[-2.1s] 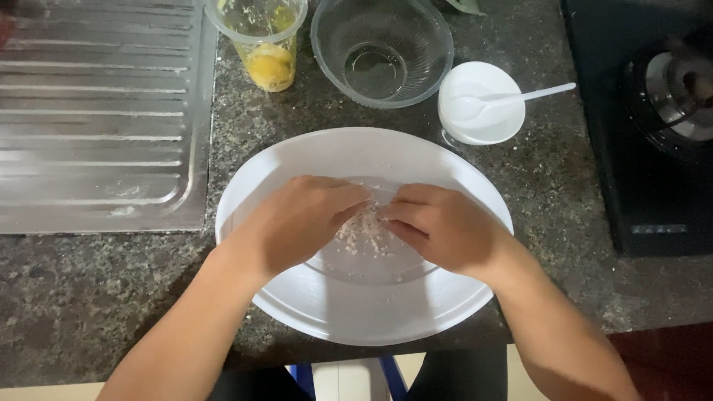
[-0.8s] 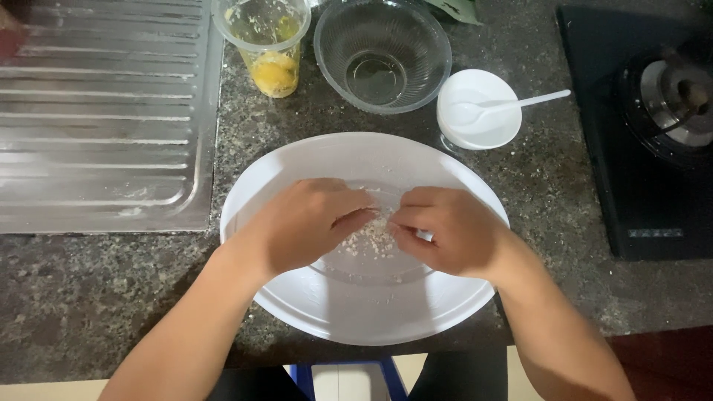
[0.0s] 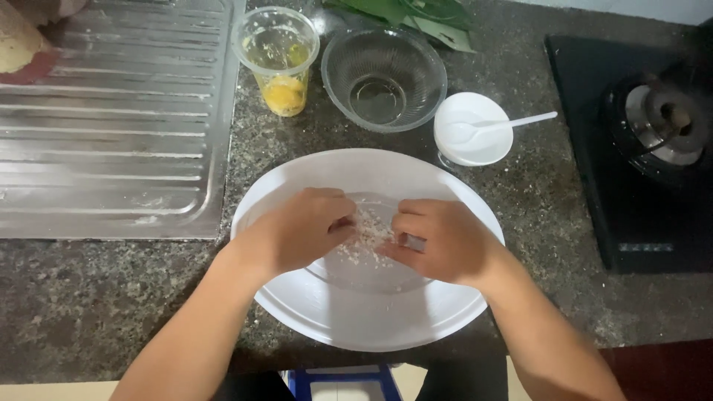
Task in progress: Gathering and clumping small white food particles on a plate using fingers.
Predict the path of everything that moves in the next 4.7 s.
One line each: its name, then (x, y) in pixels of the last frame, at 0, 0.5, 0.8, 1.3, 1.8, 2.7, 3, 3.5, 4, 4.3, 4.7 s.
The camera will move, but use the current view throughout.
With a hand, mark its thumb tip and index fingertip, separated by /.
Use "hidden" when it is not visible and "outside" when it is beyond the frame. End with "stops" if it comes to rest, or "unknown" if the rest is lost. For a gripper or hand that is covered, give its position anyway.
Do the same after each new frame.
left hand: (351, 227)/(343, 233) (348, 218)/(352, 225) (348, 220)/(353, 223) (361, 222)/(363, 221) (359, 217)/(364, 216) (366, 225)/(365, 225) (366, 218)/(369, 221) (368, 236)/(361, 224) (366, 220)/(362, 225) (369, 232)/(365, 226) (365, 233)/(361, 233)
right hand: (383, 243)/(405, 245) (381, 242)/(387, 236) (378, 242)/(388, 234) (384, 233)/(393, 239) (381, 236)/(387, 236) (385, 236)/(382, 231) (386, 234)/(387, 226) (386, 232)/(385, 228) (380, 238)/(379, 231) (388, 255)/(395, 230) (386, 247)/(387, 240)

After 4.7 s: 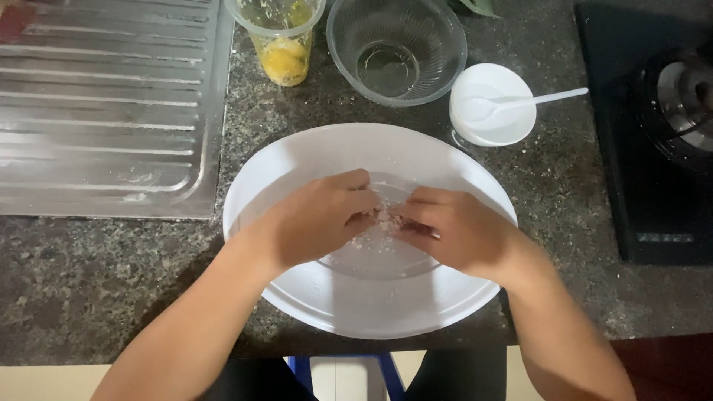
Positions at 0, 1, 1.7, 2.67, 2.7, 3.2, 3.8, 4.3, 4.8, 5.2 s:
left hand: (371, 216)/(367, 216) (374, 210)/(378, 208) (356, 246)/(381, 208) (383, 219)/(379, 214) (383, 218)/(380, 213) (380, 207)/(371, 209) (377, 218)/(379, 220) (380, 222)/(384, 219) (385, 222)/(374, 221) (391, 215)/(381, 217)
right hand: (393, 231)/(394, 223) (398, 233)/(398, 230) (403, 219)/(395, 216) (402, 213)/(405, 218) (401, 214)/(403, 218) (400, 232)/(407, 225) (406, 213)/(412, 217) (407, 215)/(401, 216) (411, 216)/(404, 216) (409, 231)/(410, 221)

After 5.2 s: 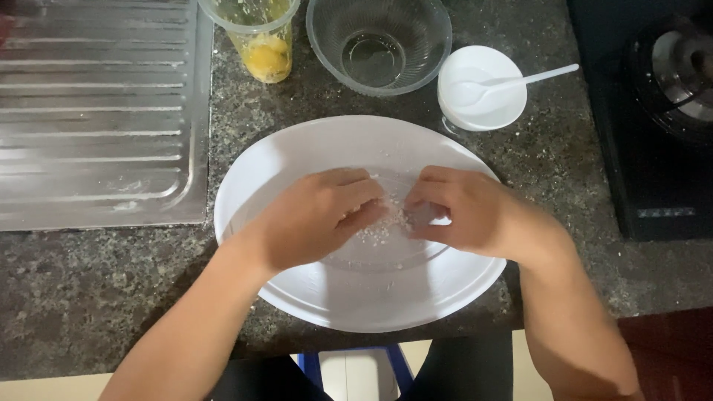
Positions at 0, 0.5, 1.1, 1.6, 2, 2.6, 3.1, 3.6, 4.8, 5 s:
pile of small white food crumbs: (384, 222) (377, 214) (370, 215) (365, 213) (365, 213) (359, 214) (359, 214) (358, 213) (364, 213) (364, 212)
left hand: (382, 208)/(373, 211) (353, 209)/(358, 202) (358, 198)/(354, 195) (344, 183)/(345, 188) (339, 197)/(339, 208) (331, 198)/(329, 205) (330, 204)/(325, 212) (339, 191)/(327, 199) (333, 186)/(342, 190) (329, 182)/(332, 191)
right hand: (403, 223)/(404, 212) (419, 217)/(410, 214) (406, 249)/(399, 254) (402, 258)/(396, 265) (403, 234)/(393, 236) (386, 213)/(384, 217) (385, 213)/(386, 210) (386, 208)/(386, 204) (401, 193)/(390, 188) (408, 194)/(390, 184)

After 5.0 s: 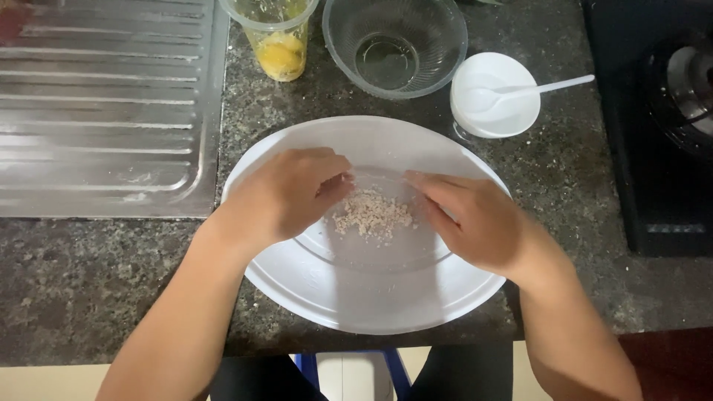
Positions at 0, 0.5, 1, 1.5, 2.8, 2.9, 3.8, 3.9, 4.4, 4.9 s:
left hand: (339, 182)/(341, 192) (358, 202)/(362, 216) (366, 219)/(369, 210) (377, 203)/(364, 218) (372, 213)/(372, 208) (370, 213)/(370, 209) (373, 222)/(370, 205) (380, 227)/(375, 202) (374, 219)/(368, 207) (372, 225)/(371, 209)
right hand: (418, 198)/(401, 187) (439, 206)/(417, 191) (411, 213)/(413, 215) (406, 219)/(410, 208) (393, 222)/(395, 211) (397, 218)/(400, 209) (393, 231)/(394, 209) (389, 236)/(394, 207) (394, 225)/(395, 204) (399, 227)/(404, 212)

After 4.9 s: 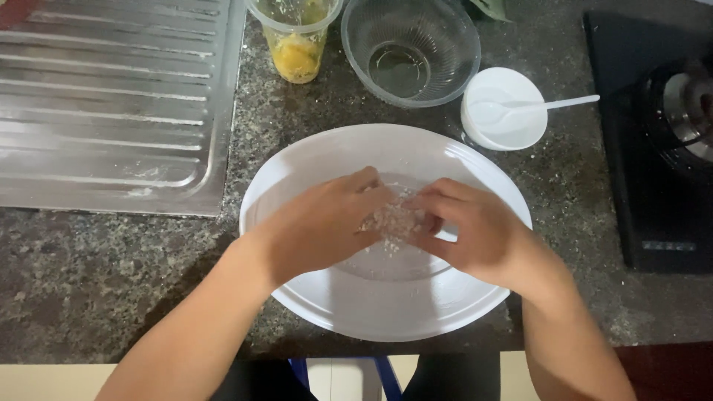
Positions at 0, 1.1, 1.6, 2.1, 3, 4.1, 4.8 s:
left hand: (381, 230)/(380, 215) (387, 222)/(379, 216) (383, 220)/(380, 204) (380, 217)/(381, 206) (389, 243)/(383, 208) (378, 205)/(377, 199) (370, 242)/(356, 227)
right hand: (408, 233)/(412, 219) (402, 230)/(401, 216) (401, 236)/(403, 213) (409, 238)/(401, 223) (412, 234)/(410, 216) (400, 244)/(393, 240) (411, 225)/(408, 225)

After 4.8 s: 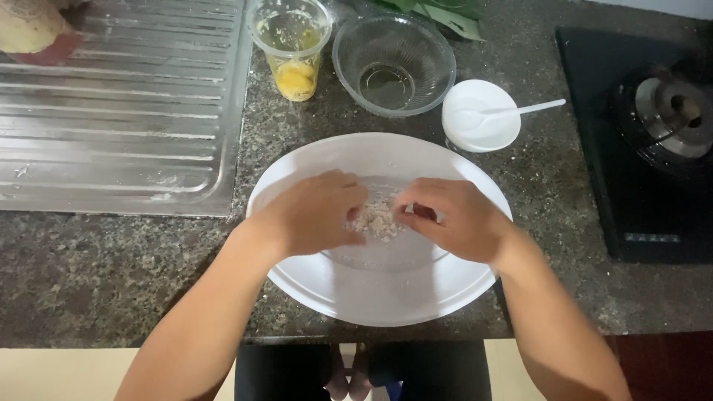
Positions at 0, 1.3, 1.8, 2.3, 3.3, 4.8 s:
left hand: (364, 234)/(352, 222) (364, 231)/(363, 234) (370, 216)/(368, 217) (373, 206)/(376, 202) (361, 190)/(366, 191) (351, 182)/(357, 179)
right hand: (400, 217)/(397, 218) (408, 209)/(402, 209) (403, 227)/(402, 210) (401, 224)/(397, 208) (401, 206)/(399, 208) (402, 222)/(412, 221)

